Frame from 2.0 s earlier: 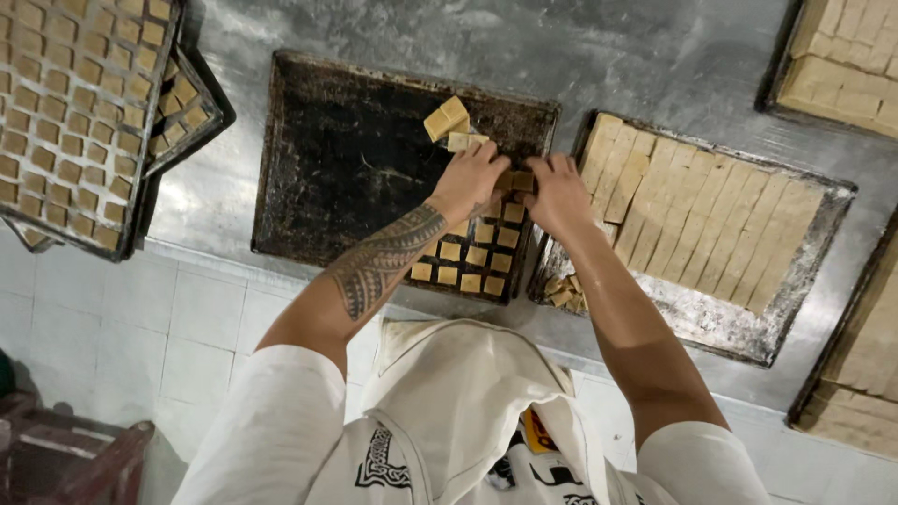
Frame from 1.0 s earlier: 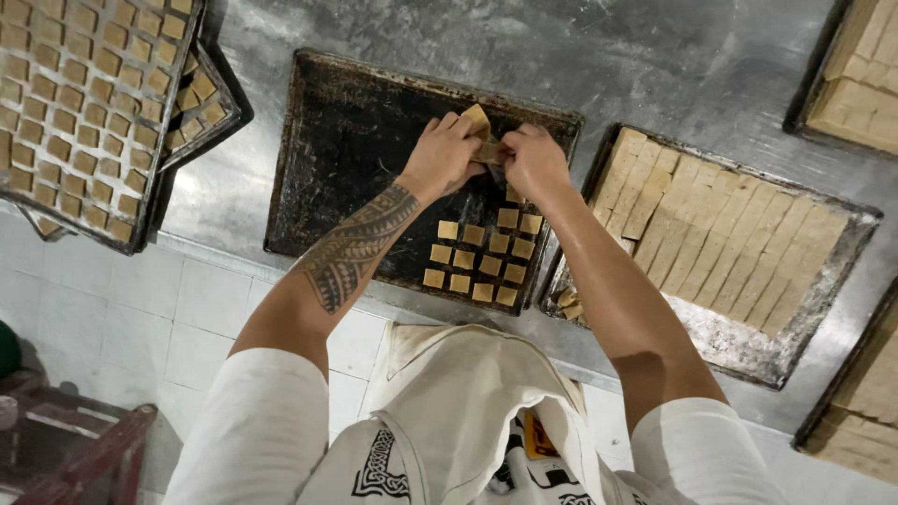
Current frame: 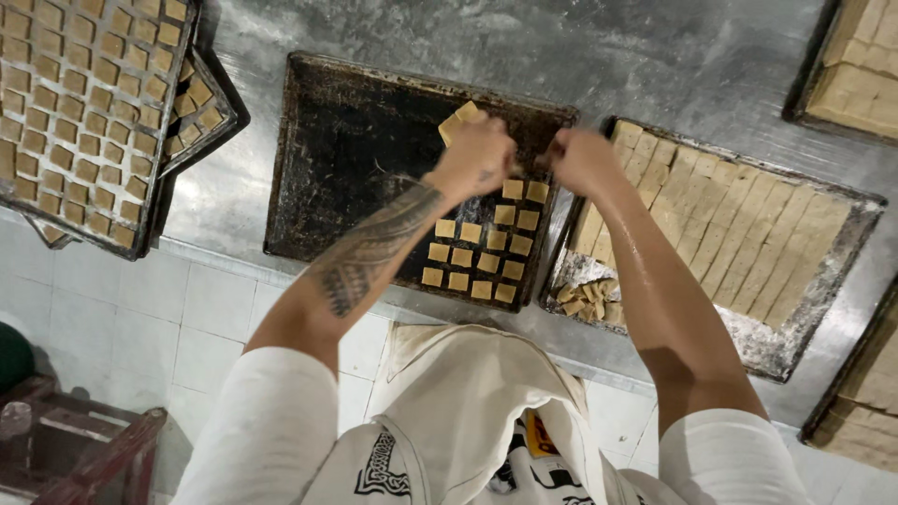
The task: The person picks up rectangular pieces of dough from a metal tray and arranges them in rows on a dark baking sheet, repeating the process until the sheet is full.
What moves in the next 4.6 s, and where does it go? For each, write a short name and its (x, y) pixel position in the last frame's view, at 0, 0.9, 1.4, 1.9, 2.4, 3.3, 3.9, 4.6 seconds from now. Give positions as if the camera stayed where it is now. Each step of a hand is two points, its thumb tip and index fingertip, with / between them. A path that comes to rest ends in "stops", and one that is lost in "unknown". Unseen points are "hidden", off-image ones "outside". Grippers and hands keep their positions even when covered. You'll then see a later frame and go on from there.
short layered dough strip: (489, 153) (489, 162) (496, 158) (494, 159) (493, 161) (495, 163) (495, 163) (496, 173)
left hand: (494, 163)/(497, 166) (465, 162)/(477, 148) (482, 150)/(470, 153) (527, 155)/(532, 141) (480, 169)/(482, 146) (479, 161)/(469, 155) (467, 208)/(473, 190) (478, 177)/(488, 154)
right hand: (556, 162)/(557, 164) (504, 174)/(504, 153) (519, 158)/(515, 158) (568, 164)/(573, 146) (516, 172)/(516, 156) (519, 158)/(525, 153) (517, 225)/(514, 200) (520, 180)/(515, 162)

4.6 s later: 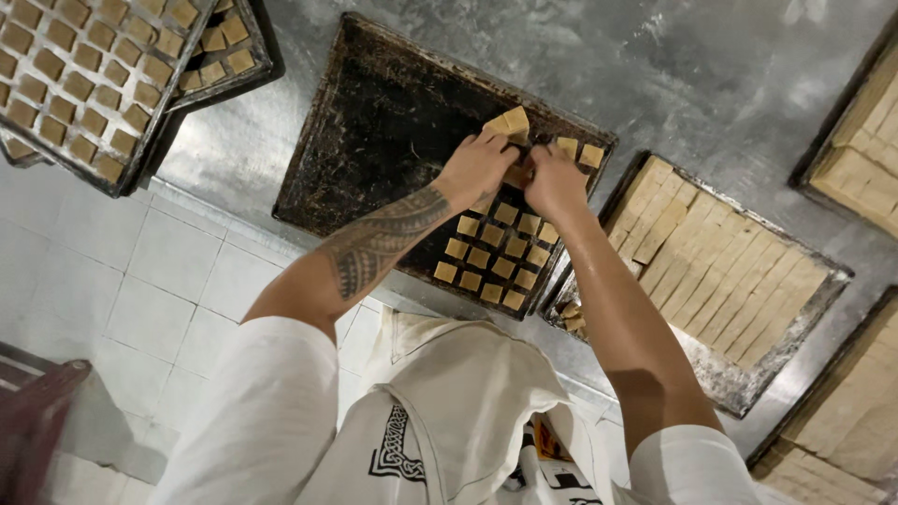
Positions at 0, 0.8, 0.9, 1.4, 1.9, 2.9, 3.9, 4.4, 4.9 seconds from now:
stack of dough squares: (507, 123) (507, 123) (507, 123) (504, 126) (506, 127) (494, 130) (489, 117) (496, 126) (497, 124)
left hand: (498, 171)/(512, 152) (494, 174)/(506, 158) (489, 180)/(503, 157) (480, 141)/(478, 121) (494, 154)/(491, 109) (485, 126)/(478, 121) (502, 165)/(515, 149) (482, 129)/(483, 110) (489, 103)/(480, 105)
right hand: (535, 184)/(533, 166) (534, 199)/(531, 167) (541, 178)/(549, 164) (559, 165)/(568, 143) (530, 151)/(537, 112) (516, 128)/(510, 119) (538, 184)/(547, 158) (514, 135)/(512, 118) (529, 110)/(528, 105)

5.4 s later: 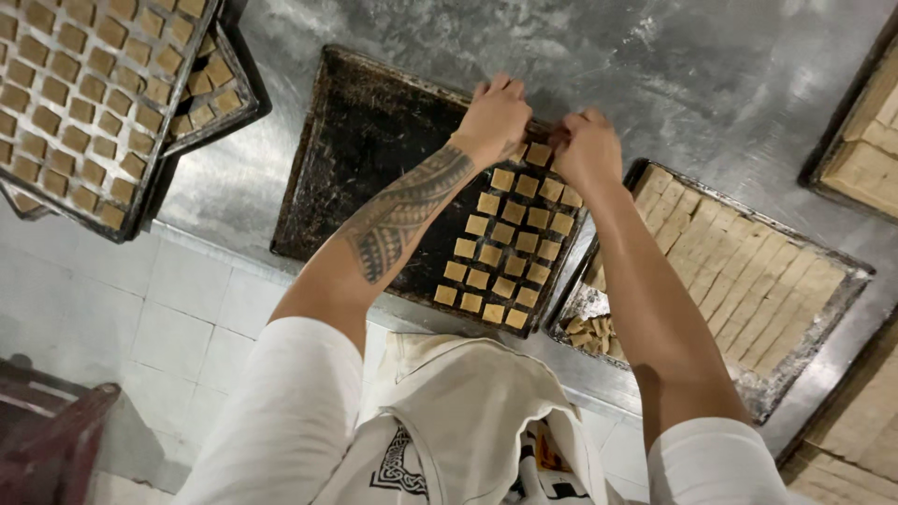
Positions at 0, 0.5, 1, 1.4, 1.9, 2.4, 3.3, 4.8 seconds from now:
stack of dough squares: (474, 127) (465, 130) (458, 133) (482, 145) (489, 159) (489, 117) stops
left hand: (509, 132)/(511, 129) (476, 131)/(481, 104) (440, 151)/(434, 124) (448, 150)/(452, 139) (456, 167)/(445, 160) (418, 250)/(414, 242) (447, 198)/(445, 178) (438, 246)/(445, 218)
right hand: (555, 144)/(562, 136) (536, 149)/(542, 124) (477, 138)/(482, 116) (488, 155)/(481, 138) (484, 162)/(484, 158) (450, 250)/(460, 246) (481, 203)/(489, 189) (468, 250)/(474, 230)

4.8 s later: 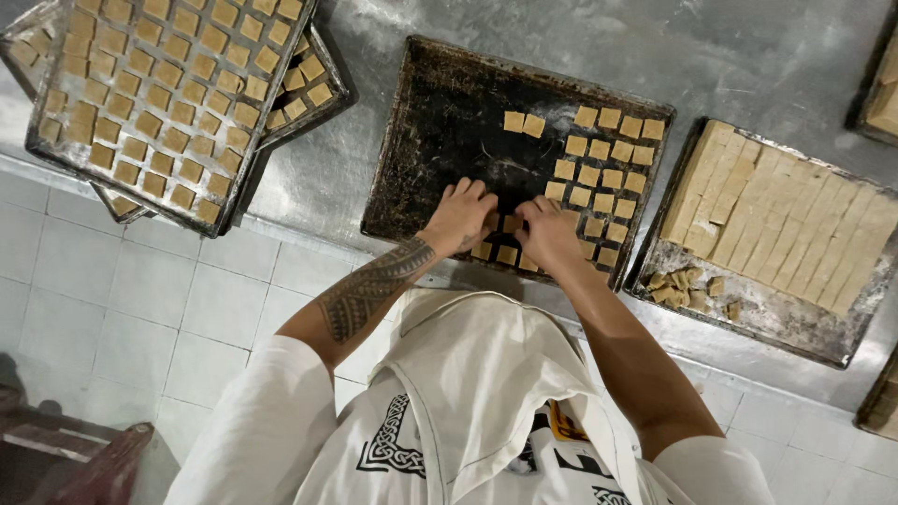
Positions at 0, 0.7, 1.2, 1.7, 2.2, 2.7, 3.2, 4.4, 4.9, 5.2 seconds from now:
small stack of dough pieces: hidden hidden hidden hidden hidden (736, 277) (727, 277) (577, 168) (508, 168) (506, 166)
left hand: (487, 234)/(492, 205) (500, 154)/(501, 133) (504, 131)/(504, 123) (491, 203)/(493, 180) (445, 195)/(447, 170) (453, 232)/(451, 220) (488, 238)/(482, 226) (450, 187)/(447, 175) (488, 158)/(498, 141) (481, 158)/(490, 151)
right hand: (516, 235)/(520, 216) (533, 163)/(543, 144) (541, 140)/(547, 132) (524, 214)/(527, 191) (565, 221)/(579, 209) (746, 275)/(757, 277) (732, 266)/(733, 277) (577, 171)/(587, 160) (526, 167)/(514, 149) (528, 170)/(522, 156)

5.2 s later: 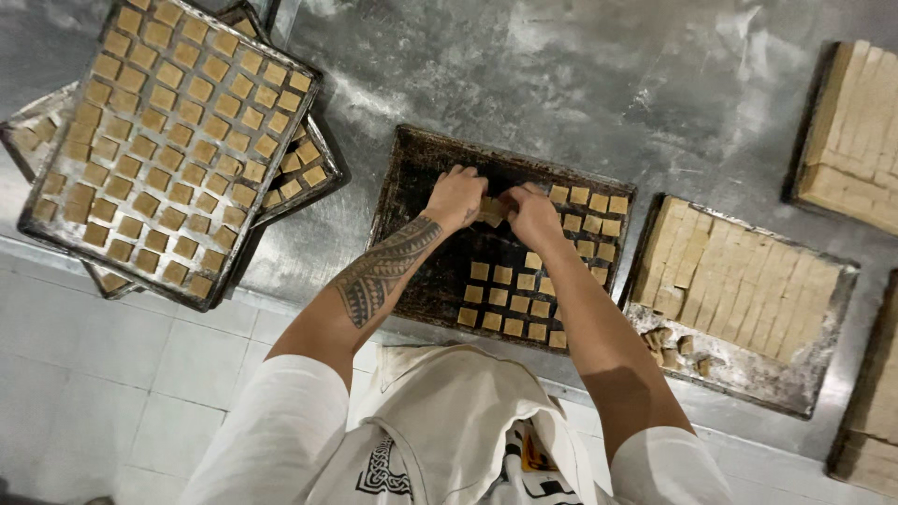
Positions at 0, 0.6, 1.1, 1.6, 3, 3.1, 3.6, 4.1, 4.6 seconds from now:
small stack of dough pieces: (492, 209) (494, 201) (468, 193) (468, 193) (468, 193) (469, 196) (455, 173) stops
left hand: (469, 202)/(476, 195) (485, 193)/(474, 189) (475, 237)/(473, 224) (467, 245)/(470, 225) (439, 223)/(436, 195) (452, 209)/(455, 182) (425, 202)/(424, 177) (399, 242)/(396, 234) (466, 223)/(457, 217)
right hand: (513, 213)/(506, 200) (510, 212)/(520, 208) (504, 241)/(508, 224) (500, 250)/(503, 228) (492, 220)/(503, 213) (491, 218)/(500, 210) (497, 197)/(506, 189) (508, 222)/(511, 211) (507, 227)/(509, 206)

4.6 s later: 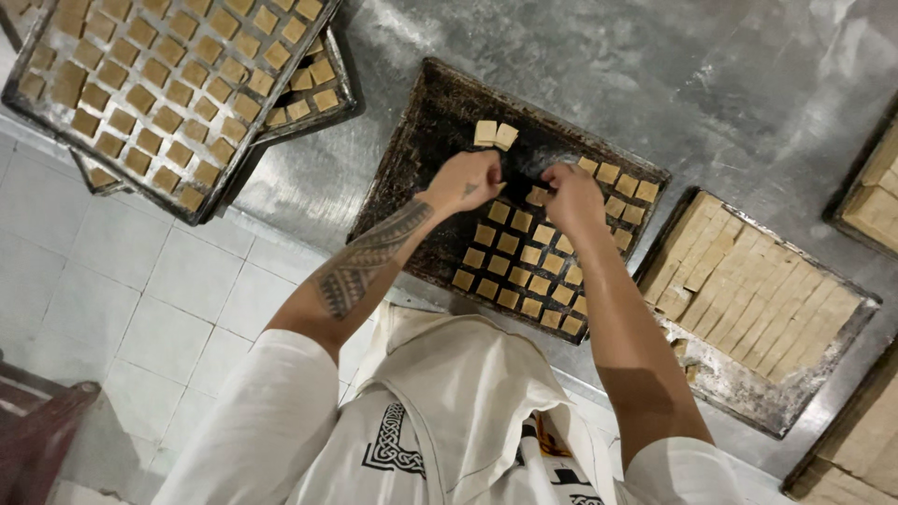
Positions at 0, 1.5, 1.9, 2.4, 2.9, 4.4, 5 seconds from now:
small stack of dough pieces: (495, 135) (500, 98) (494, 118) (494, 127) (503, 108) hidden hidden
left hand: (500, 185)/(492, 178) (491, 112)/(489, 89) (481, 111)/(485, 101) (488, 109)/(488, 105) (505, 85)/(503, 74) (511, 147)/(525, 126) (490, 131)/(492, 105)
right hand: (541, 197)/(547, 175) (632, 251)/(640, 241) (536, 161)/(543, 146) (518, 136)/(510, 123) (518, 135)/(528, 121) (563, 146)/(573, 131) (551, 130)/(552, 106)

